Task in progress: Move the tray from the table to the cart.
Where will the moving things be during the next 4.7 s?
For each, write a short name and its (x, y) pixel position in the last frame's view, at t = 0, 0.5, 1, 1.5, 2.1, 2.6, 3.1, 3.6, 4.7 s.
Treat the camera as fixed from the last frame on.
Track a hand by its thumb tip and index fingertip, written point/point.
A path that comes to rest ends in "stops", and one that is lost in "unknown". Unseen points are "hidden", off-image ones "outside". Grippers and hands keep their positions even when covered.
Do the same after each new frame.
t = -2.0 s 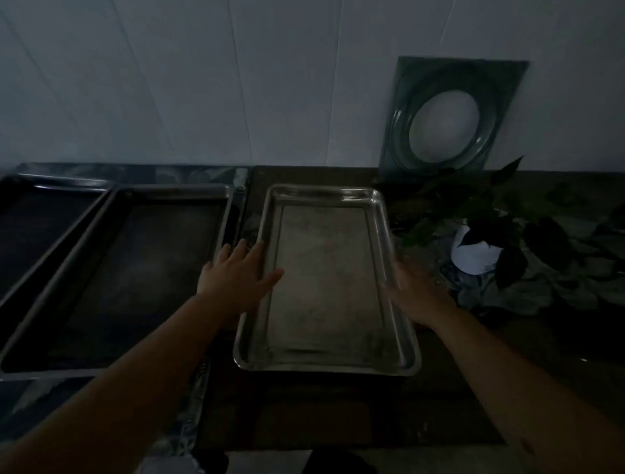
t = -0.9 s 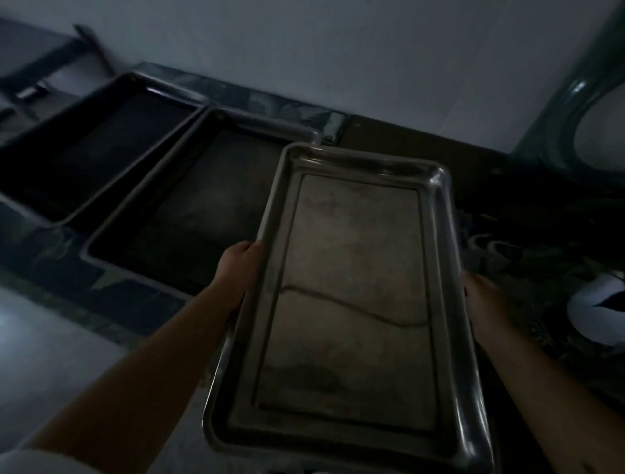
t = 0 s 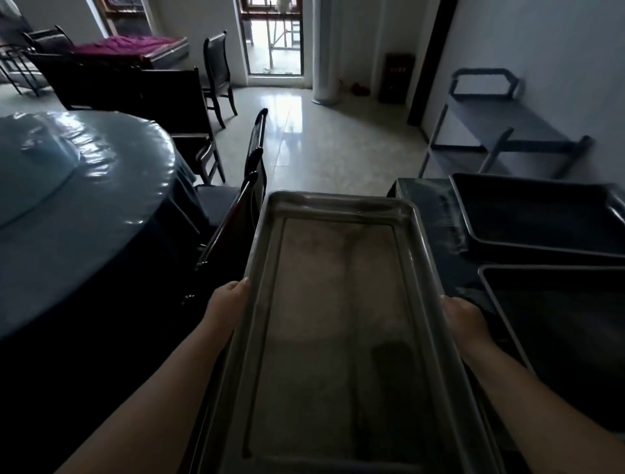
shiny steel tray: (342, 323) (350, 245) (339, 170) (332, 123) (343, 86) (378, 82) (411, 92) (465, 95) (471, 84)
left hand: (247, 280)/(254, 297) (278, 217)/(282, 232) (285, 153)/(288, 167) (292, 112)/(295, 119) (311, 76)/(314, 82) (368, 70)/(366, 72) (413, 81)/(409, 87) (453, 84)/(449, 89) (450, 93)/(446, 102)
right hand: (442, 299)/(437, 309) (424, 224)/(420, 240) (394, 155)/(393, 168) (377, 114)/(374, 123) (380, 81)/(379, 88) (412, 96)/(406, 98) (436, 110)/(430, 115) (504, 113)/(497, 118) (472, 110)/(478, 116)

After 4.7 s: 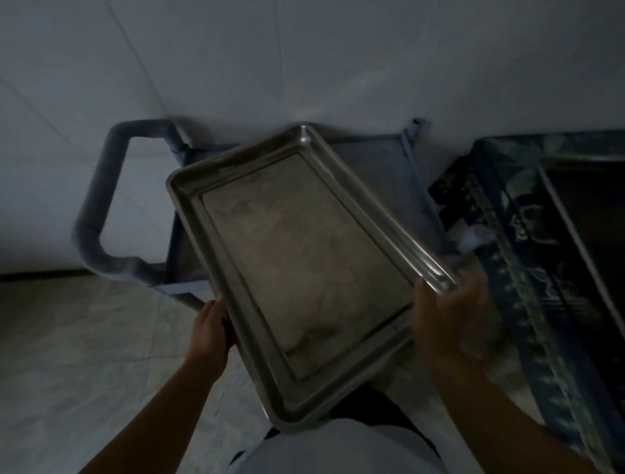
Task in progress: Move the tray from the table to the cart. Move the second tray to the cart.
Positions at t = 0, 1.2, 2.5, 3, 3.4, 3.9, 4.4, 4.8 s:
shiny steel tray: (303, 259) (288, 231) (301, 201) (298, 203) outside stops
left hand: (225, 298)/(242, 310) (306, 284)/(317, 284) (276, 257)/(268, 263) (277, 254)/(271, 250) (398, 303)/(400, 256) outside outside outside
right hand: (418, 285)/(454, 281) (415, 214)/(408, 221) (354, 256)/(357, 254) (351, 249)/(361, 230) (415, 323)/(464, 305) outside outside outside

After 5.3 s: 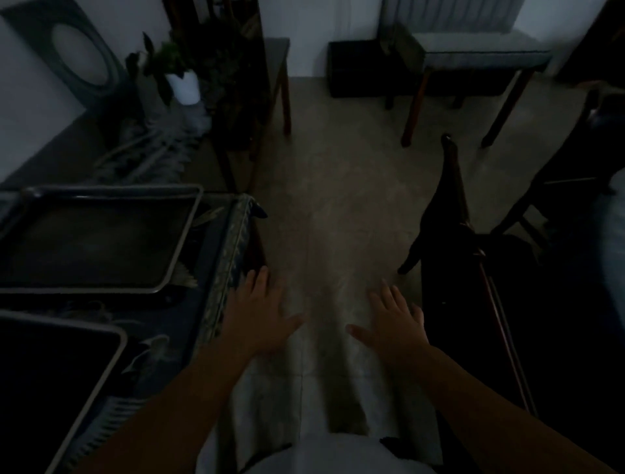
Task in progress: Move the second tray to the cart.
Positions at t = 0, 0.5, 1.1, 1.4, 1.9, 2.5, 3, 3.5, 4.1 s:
dark metal tray: (93, 239) (93, 239) (100, 232) (102, 231) (145, 227) (150, 249) (173, 246) (162, 264) (266, 349)
left hand: (306, 311)/(279, 269) (239, 228)/(211, 220) (175, 250)/(172, 267) (176, 251)/(178, 267) (218, 249)/(219, 264) (103, 274)/(109, 294) (105, 275)/(124, 284) (135, 301)/(127, 304) (372, 361)/(360, 356)
right hand: (347, 323)/(370, 286) (278, 236)/(286, 210) (188, 221)/(182, 217) (189, 221)/(197, 219) (231, 221)/(237, 216) (153, 181)/(164, 188) (159, 176)/(167, 183) (147, 179)/(151, 185) (153, 338)/(169, 333)

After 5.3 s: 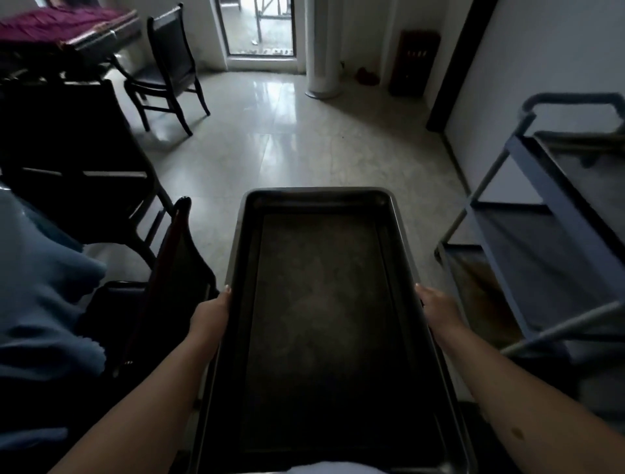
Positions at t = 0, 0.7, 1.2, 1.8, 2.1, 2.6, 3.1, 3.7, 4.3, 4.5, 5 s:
dark metal tray: (327, 321) (328, 194) (366, 162) (390, 180) (395, 185) (455, 221) (487, 253) (495, 254) (503, 239) (503, 235) (508, 235)
left hand: (230, 285)/(237, 310) (270, 147)/(267, 172) (332, 114)/(327, 134) (400, 133)/(390, 147) (410, 143)/(405, 153) (461, 180)/(448, 190) (490, 209)/(479, 217) (493, 214)/(487, 223) (462, 218)/(458, 225) (460, 227)/(455, 234) (467, 244)/(467, 250)
right hand: (415, 287)/(411, 291) (395, 178)/(393, 191) (431, 157)/(422, 167) (433, 217)/(421, 226) (432, 227)/(424, 240) (507, 265)/(491, 272) (538, 291)/(528, 298) (541, 294)/(530, 300) (470, 285)/(469, 280) (495, 302)/(492, 295) (550, 312)/(542, 316)

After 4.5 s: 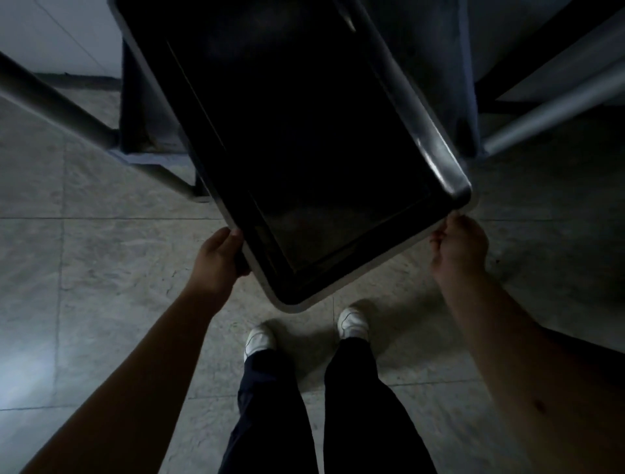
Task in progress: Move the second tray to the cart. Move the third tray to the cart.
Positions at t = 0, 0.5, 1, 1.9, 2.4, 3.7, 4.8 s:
dark metal tray: (288, 132) (277, 112) (300, 79) (301, 62) outside stops
left hand: (240, 226)/(254, 238) (303, 228)/(317, 230) (367, 173)/(373, 190) (299, 131)/(291, 127) (455, 187)/(393, 90) unknown
right hand: (451, 213)/(446, 219) (461, 111)/(451, 123) (390, 185)/(390, 178) (414, 132)/(416, 131) (489, 208)/(552, 142) unknown

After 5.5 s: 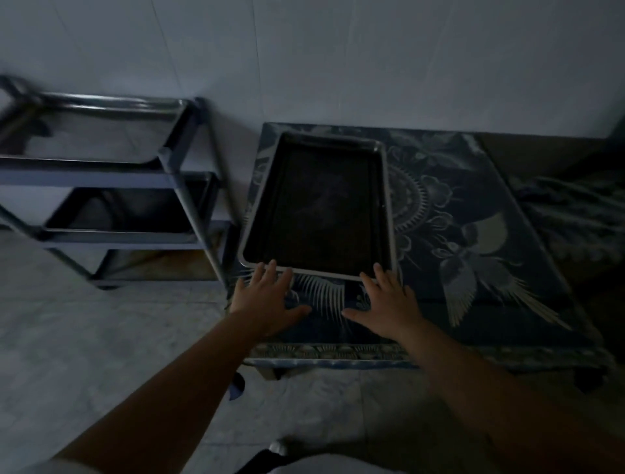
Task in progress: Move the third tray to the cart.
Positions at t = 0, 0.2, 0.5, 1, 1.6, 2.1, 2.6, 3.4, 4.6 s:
black metal tray: (324, 203) (324, 203) (324, 206) (320, 234) (323, 258) (316, 275) (270, 291) outside outside
left hand: (310, 306)/(287, 264) (304, 289)/(286, 252) (297, 275)/(280, 279) (296, 317)/(282, 320) (286, 293)/(278, 284) (250, 229)/(251, 241) (177, 275)/(185, 279) outside outside
right hand: (340, 310)/(360, 271) (338, 295)/(359, 270) (344, 280)/(364, 289) (351, 319)/(371, 326) (369, 298)/(378, 288) (392, 237)/(388, 251) (335, 215)/(334, 227) outside outside

